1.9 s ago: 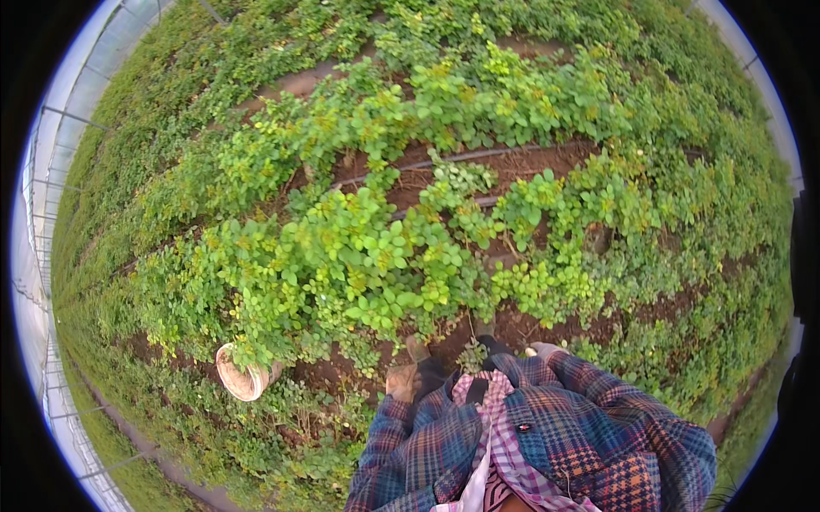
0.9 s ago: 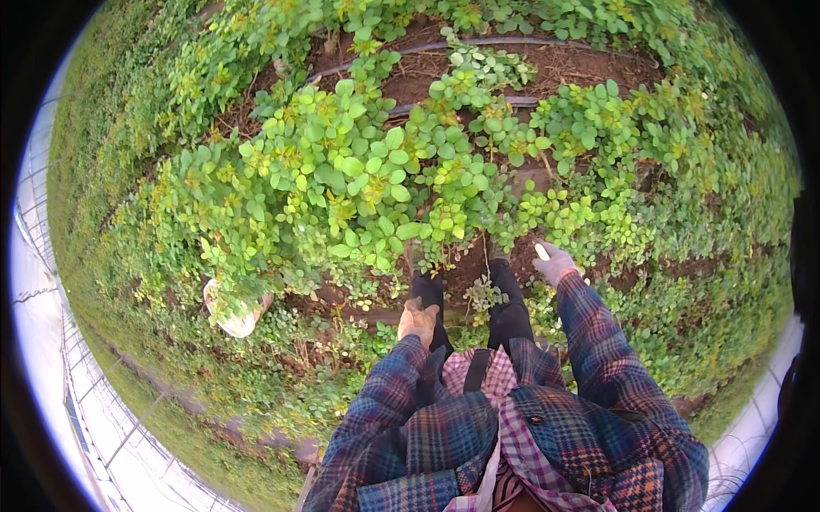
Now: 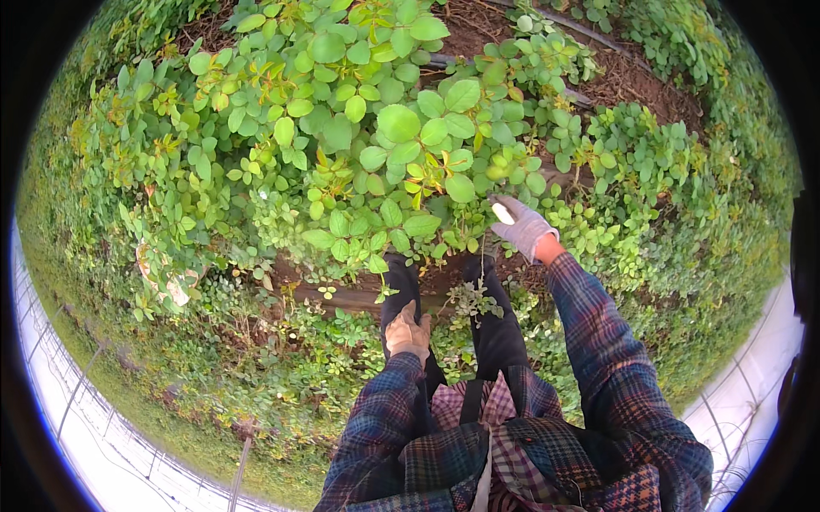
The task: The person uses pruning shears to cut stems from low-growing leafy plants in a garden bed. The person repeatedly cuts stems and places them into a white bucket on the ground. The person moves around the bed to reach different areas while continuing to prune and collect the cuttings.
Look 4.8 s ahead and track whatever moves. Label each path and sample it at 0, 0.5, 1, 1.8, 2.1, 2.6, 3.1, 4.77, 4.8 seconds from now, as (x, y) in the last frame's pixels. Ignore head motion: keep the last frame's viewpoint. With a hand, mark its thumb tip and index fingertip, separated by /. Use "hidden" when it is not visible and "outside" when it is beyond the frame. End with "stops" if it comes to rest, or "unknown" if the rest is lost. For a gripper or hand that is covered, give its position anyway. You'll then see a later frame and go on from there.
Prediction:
white-handled pruning shears: (500, 210) (470, 194) (482, 184) (441, 157) (444, 162) (448, 171) (420, 205) (462, 261) (461, 262)
left hand: (426, 315)/(411, 302) (422, 307)/(407, 299) (421, 310)/(406, 303) (416, 312)/(401, 305) (415, 310)/(401, 305) (416, 311)/(400, 305) (452, 295)/(442, 278) (434, 292)/(438, 284) (430, 293)/(438, 287)
right hand: (492, 227)/(498, 197) (472, 206)/(478, 197) (480, 202)/(483, 186) (450, 167)/(449, 150) (450, 159)/(452, 150) (454, 177)/(456, 172) (429, 204)/(424, 191) (465, 276)/(465, 254) (466, 280)/(465, 258)

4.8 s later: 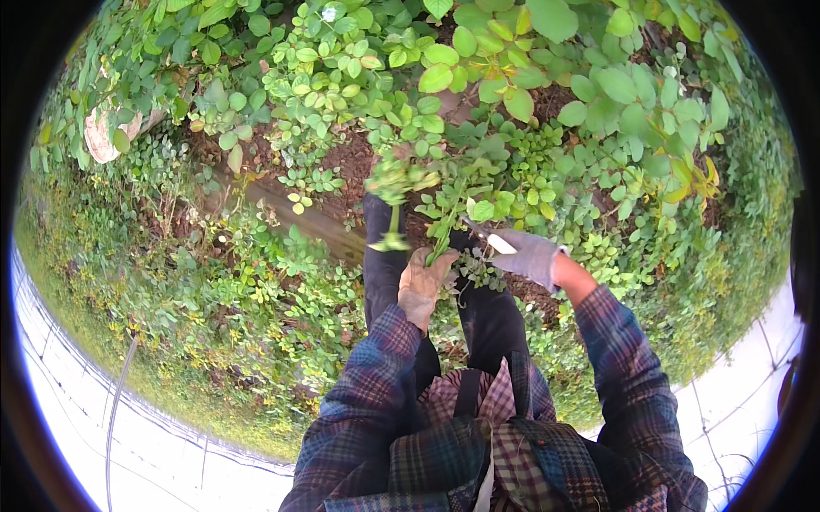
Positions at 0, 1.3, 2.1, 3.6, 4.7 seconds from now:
white-handled pruning shears: (489, 238) (511, 161) (516, 98) (570, 77) (547, 100)
left hand: (432, 256)/(438, 250) (428, 169)/(424, 136) (488, 228)/(471, 211) (473, 184)/(439, 161) (479, 173)/(460, 158)
right hand: (491, 261)/(491, 235) (522, 177)/(520, 151) (518, 119)/(525, 106) (553, 91)/(561, 89) (528, 110)/(533, 111)

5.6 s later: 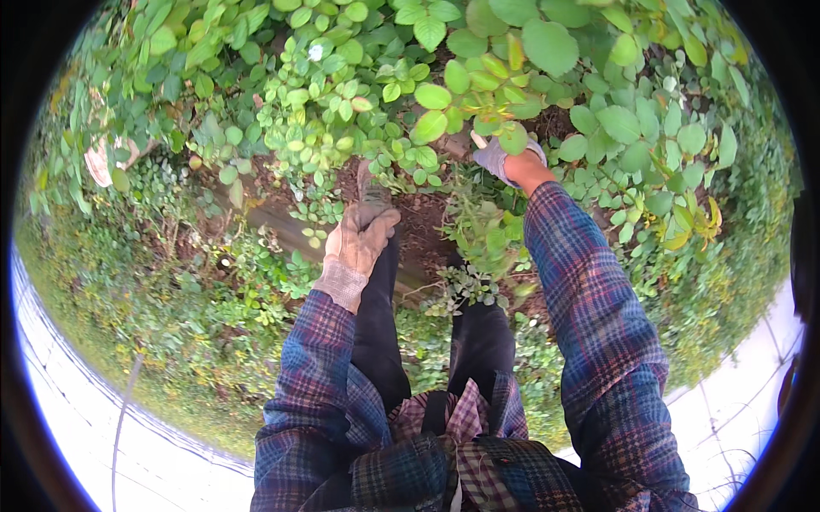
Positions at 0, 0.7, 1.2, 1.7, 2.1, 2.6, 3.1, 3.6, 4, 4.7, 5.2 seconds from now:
white-handled pruning shears: (475, 138) (466, 149) (474, 181) (570, 256) (566, 294) (575, 298) (587, 303) (604, 272) (541, 215) (479, 194) (458, 173)
dry brown forked branch: hidden hidden hidden (455, 164) (445, 170) (479, 211) (464, 261) (168, 466) (292, 346) (253, 292) (268, 283)
left hand: (393, 219)/(387, 215) (469, 127)/(455, 102) (445, 123)/(447, 102) (431, 178)/(444, 169) (431, 224)/(443, 191) (471, 292)/(485, 270) (405, 382)/(404, 361) outside (232, 439)/(222, 414) (195, 366)/(193, 352) (197, 353)/(196, 338)
right hand: (477, 150)/(484, 136) (471, 167)/(478, 149) (483, 182)/(484, 164) (561, 284)/(582, 247) (551, 320)/(575, 291) (561, 324)/(585, 293) (572, 330)/(593, 298) (591, 293)/(611, 262) (534, 244)/(537, 213) (467, 207)/(479, 194) (443, 169)/(452, 174)

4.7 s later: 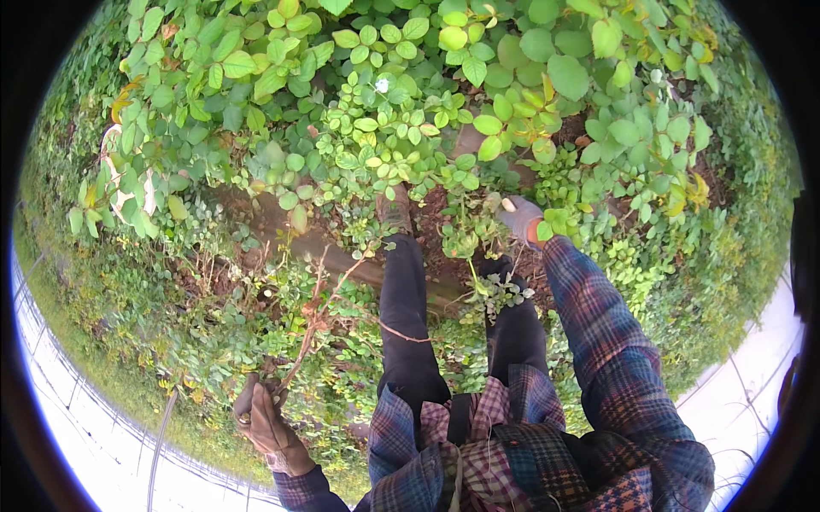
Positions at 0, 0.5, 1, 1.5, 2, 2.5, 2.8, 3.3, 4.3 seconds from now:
white-handled pruning shears: (505, 202) (486, 185) (507, 155) (481, 133) (450, 108) (424, 110) (432, 121) (358, 110) (423, 72)
dry brown forked branch: (313, 314) (330, 303) (337, 306) (343, 305) (332, 289) (338, 295) (336, 294) (333, 293) (316, 282)
left hand: (259, 391)/(254, 378) (264, 376)/(259, 363) (277, 371)/(272, 361) (298, 367)/(285, 358) (287, 348)/(277, 337) (296, 350)/(290, 342) (298, 347)/(292, 337) (288, 345)/(282, 333) (281, 343)/(273, 329)
right hand: (497, 216)/(504, 202) (474, 183)/(479, 187) (492, 166)/(495, 145) (441, 145)/(443, 140) (435, 123)/(443, 112) (430, 117)/(418, 100) (431, 146)/(434, 124) (358, 125)/(364, 95) (430, 83)/(436, 71)

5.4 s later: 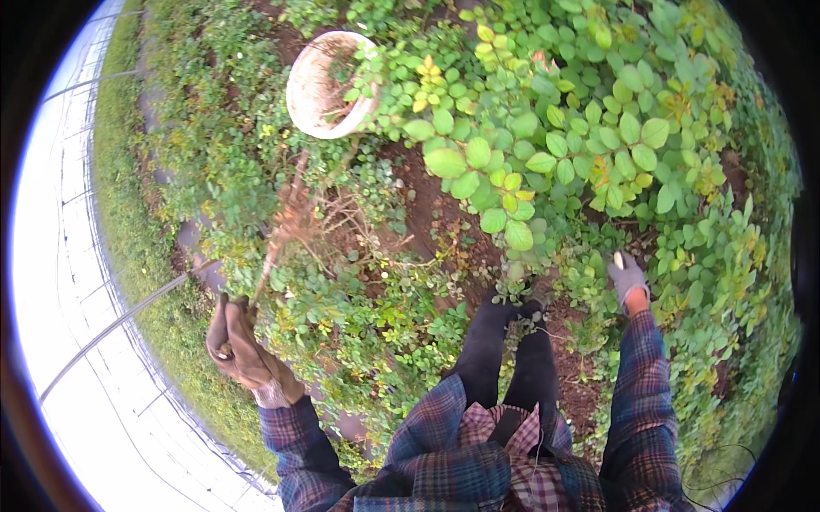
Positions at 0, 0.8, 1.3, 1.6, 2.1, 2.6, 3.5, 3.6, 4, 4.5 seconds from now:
white-handled pruning shears: (618, 259) hidden hidden (616, 286) (610, 263) (560, 271) (582, 266) (610, 281) (612, 294) (580, 299)
dry brown forked branch: (290, 220) (349, 81) (347, 86) (346, 80) hidden hidden hidden hidden hidden hidden
left hand: (235, 316)/(230, 299) (339, 82)/(341, 81) (358, 109)/(361, 100) (305, 126)/(288, 120) (570, 335)/(578, 336) (554, 236)/(551, 222) (567, 270)/(565, 258) (559, 286)/(553, 284) (572, 265)/(579, 246) (549, 269)/(553, 258)
right hand: (608, 264)/(621, 251) (601, 294)/(606, 286) (616, 319)/(625, 304) (606, 289)/(611, 284) (603, 272)/(613, 266) (562, 290)/(560, 275) (580, 264)/(573, 264) (608, 293)/(600, 284) (605, 305)/(610, 297) (582, 308)/(582, 297)

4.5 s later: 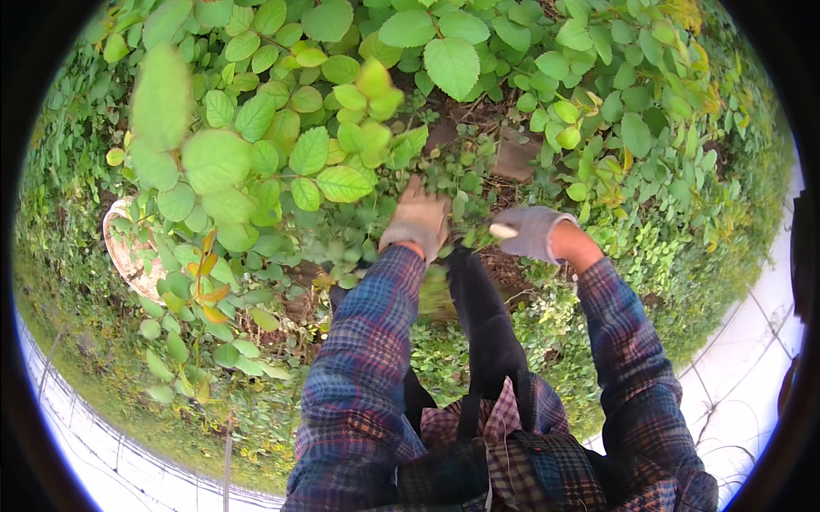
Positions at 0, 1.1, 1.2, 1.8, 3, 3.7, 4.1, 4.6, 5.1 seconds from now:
white-handled pruning shears: (496, 229) (521, 121) (523, 120) (517, 128) (507, 233) (550, 196) (506, 157) (520, 164) (524, 164)
thin green-brown stem: hidden hidden hidden hidden (485, 156) (458, 254) (316, 382) (306, 367) (339, 341)
left hand: (442, 219)/(439, 202) (394, 332)/(382, 316) (394, 330)/(382, 315) (393, 329)/(379, 316) (500, 175)/(502, 174) (415, 339)/(421, 345) (297, 451)/(310, 446) (294, 433)/(307, 428) (322, 417)/(335, 411)
right hand: (505, 241)/(499, 222) (514, 110)/(510, 120) (515, 108)/(511, 118) (499, 143)/(519, 132) (516, 254)/(523, 216) (543, 221)/(546, 205) (508, 145)/(503, 150) (510, 155)/(506, 167) (512, 145)/(505, 153)

